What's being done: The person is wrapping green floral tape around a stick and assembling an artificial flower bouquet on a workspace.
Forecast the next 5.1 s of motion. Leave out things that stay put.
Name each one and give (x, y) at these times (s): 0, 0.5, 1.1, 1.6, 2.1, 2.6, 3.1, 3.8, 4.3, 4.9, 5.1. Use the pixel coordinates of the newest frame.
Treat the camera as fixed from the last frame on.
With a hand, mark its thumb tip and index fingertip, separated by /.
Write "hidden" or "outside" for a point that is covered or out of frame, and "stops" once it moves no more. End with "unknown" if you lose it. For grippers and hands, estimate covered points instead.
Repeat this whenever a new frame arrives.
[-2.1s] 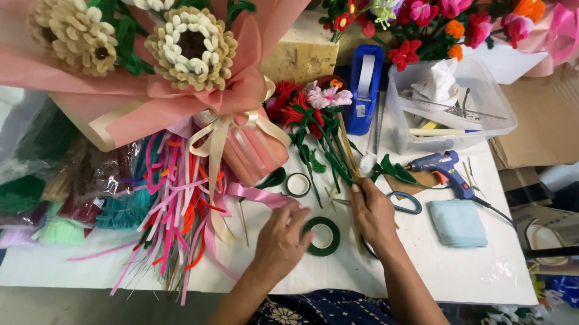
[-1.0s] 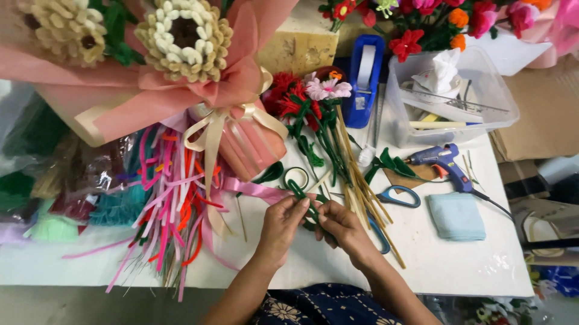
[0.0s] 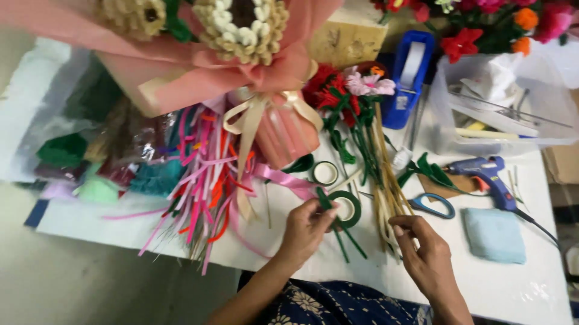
pair of short green pipe cleaners: (339, 226) (335, 201) (338, 211) stops
long green pipe cleaner: hidden hidden hidden hidden hidden hidden hidden (134, 246) (233, 242) (335, 260) (338, 261)
left hand: (336, 211)/(339, 207) (323, 220)/(315, 194) (209, 216)/(209, 204) (149, 229)/(151, 231) (156, 213)/(158, 212) (172, 211)/(172, 209) (171, 213)/(172, 210) (90, 306)/(91, 312) (272, 290)/(262, 302) (269, 228)/(282, 222) (303, 221)/(329, 218)
right hand: (397, 229)/(392, 225) (347, 207)/(351, 195) (350, 182)/(363, 164) (369, 187)/(370, 184) (361, 203)/(361, 194) (355, 210)/(354, 197) (350, 214)/(347, 198) (346, 217)/(340, 201) (256, 255)/(236, 249) (382, 245)/(371, 250) (369, 249)/(359, 262)

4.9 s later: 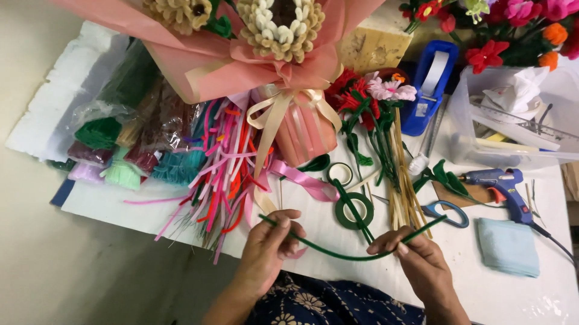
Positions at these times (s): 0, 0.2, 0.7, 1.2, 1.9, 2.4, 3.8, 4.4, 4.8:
long green pipe cleaner: (351, 257) (354, 259) (346, 249) (346, 253) (327, 228) (317, 230) (391, 251) (326, 173) (343, 191)
blue-handled scissors: (425, 213) (425, 213) (425, 213) (425, 213) (425, 213) (424, 216) (409, 193) (402, 238) (395, 232)
left hand: (287, 222)/(299, 217) (321, 217)/(345, 217) (344, 228)/(364, 213) (342, 225)/(358, 238) (302, 207)/(314, 222) (294, 209)/(306, 222) (381, 233)/(399, 250) (297, 169)/(319, 168) (317, 188)/(340, 189)
right hand: (399, 245)/(388, 249) (386, 248)/(376, 260) (357, 245)/(354, 261) (351, 248)/(349, 263) (369, 244)/(366, 252) (446, 222)/(444, 216) (420, 212)/(403, 201) (418, 263)/(388, 266) (417, 246)/(361, 256)

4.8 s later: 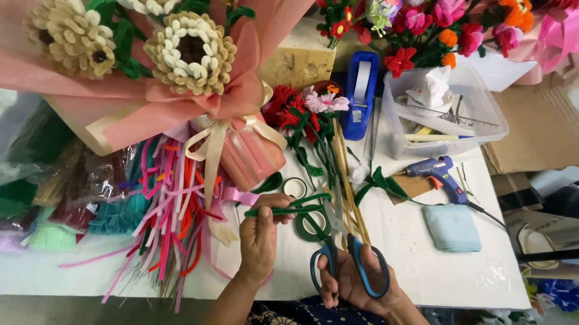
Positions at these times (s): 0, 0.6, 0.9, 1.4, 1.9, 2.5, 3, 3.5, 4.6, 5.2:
long green pipe cleaner: (289, 207) (322, 235) (321, 237) (266, 236) (258, 241) (255, 247) (255, 246) (255, 246) (265, 246) (276, 237)
blue-handled scissors: (345, 237) (355, 226) (355, 229) (410, 243) (391, 221) (385, 218) stops
pale pink pipe-cleaner flower with green stem: (327, 103) (327, 103) (327, 103) (327, 103) (327, 103) (327, 103) (327, 103) (325, 102) (362, 144) (362, 144)
left hand: (263, 208)/(287, 204) (304, 245)/(324, 247) (298, 242)/(320, 246) (238, 227)/(261, 228) (230, 230)/(251, 230) (229, 235)/(246, 236) (230, 234)/(247, 235) (229, 234)/(246, 235) (241, 233)/(259, 235) (257, 227)/(270, 228)
right hand: (367, 245)/(320, 266) (372, 233)/(344, 258) (369, 236)/(345, 262) (409, 262)/(426, 264) (384, 242)/(413, 229) (343, 164)/(347, 144) (344, 146)/(349, 146) (378, 144)/(373, 145) (327, 197)/(327, 166) (301, 228)/(292, 215)

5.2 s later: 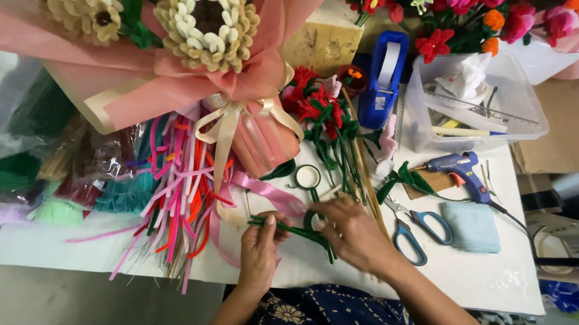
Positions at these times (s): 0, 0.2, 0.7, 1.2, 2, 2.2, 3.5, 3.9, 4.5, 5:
pair of short green pipe cleaners: (321, 221) (321, 221) (322, 222) (314, 213) (309, 220) (309, 220) (319, 218) (328, 220) (318, 248) (319, 250)
long green pipe cleaner: (289, 229) (294, 227) (336, 200) (343, 200) (342, 202) (342, 200) (326, 210) (319, 197) (318, 210) (320, 210)
left hand: (270, 217)/(283, 219) (285, 218)/(298, 219) (331, 229)/(312, 224) (316, 217)/(308, 222) (314, 220)/(309, 219) (313, 221)/(308, 219) (319, 228)/(313, 221) (334, 238)/(323, 222) (315, 206)/(324, 209) (321, 208)/(328, 215)
right hand: (317, 222)/(308, 208) (313, 241)/(316, 244) (352, 223)/(349, 209) (359, 222)/(355, 217) (353, 221)/(351, 219) (355, 222)/(351, 219) (346, 225)/(341, 214) (339, 210)/(334, 206) (339, 243)/(331, 216) (353, 226)/(343, 218)

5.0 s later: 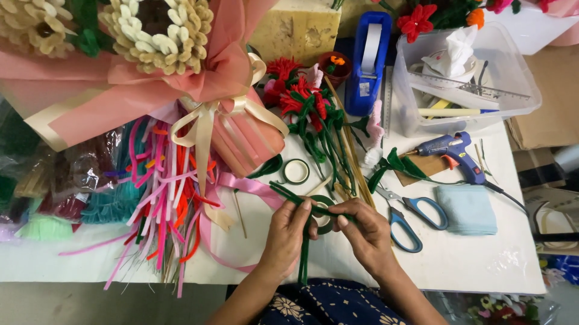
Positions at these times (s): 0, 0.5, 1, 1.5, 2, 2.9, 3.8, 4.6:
pair of short green pipe cleaners: (305, 246) (298, 232) (298, 250) (312, 215) (317, 219) (323, 214) (310, 211) (295, 206)
long green pipe cleaner: (308, 203) (302, 204) (307, 209) (307, 207) (314, 210) (328, 206) (305, 190) (285, 201)
left hand: (309, 201)/(317, 207) (302, 202)/(314, 197) (301, 202)/(312, 203) (320, 218)/(327, 220) (321, 232)/(318, 236) (315, 222)/(317, 230) (308, 201)/(315, 192) (298, 203)/(304, 197)
right hand: (340, 217)/(330, 210) (344, 210)/(340, 213) (344, 218)/(334, 196) (334, 221)/(326, 219) (322, 211)/(297, 202) (336, 195)/(334, 196) (327, 202)/(322, 186) (309, 215)/(310, 212)

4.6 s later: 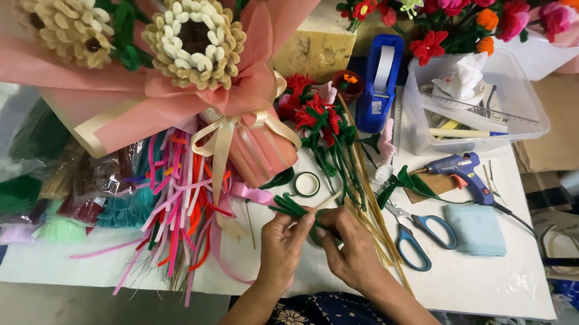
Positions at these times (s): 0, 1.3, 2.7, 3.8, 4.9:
pair of short green pipe cleaners: (308, 219) (331, 248) (347, 249) (338, 246) (354, 256)
long green pipe cleaner: (299, 213) (323, 243) (334, 249) (335, 252) (353, 261)
left hand: (311, 216)/(316, 210) (343, 253)/(342, 250) (337, 232)/(348, 253) (347, 242)/(349, 243) (349, 241)/(350, 244)
right hand: (322, 229)/(322, 226) (347, 254)/(352, 261) (366, 243)/(372, 255) (354, 237)/(351, 232) (374, 231)/(368, 240)

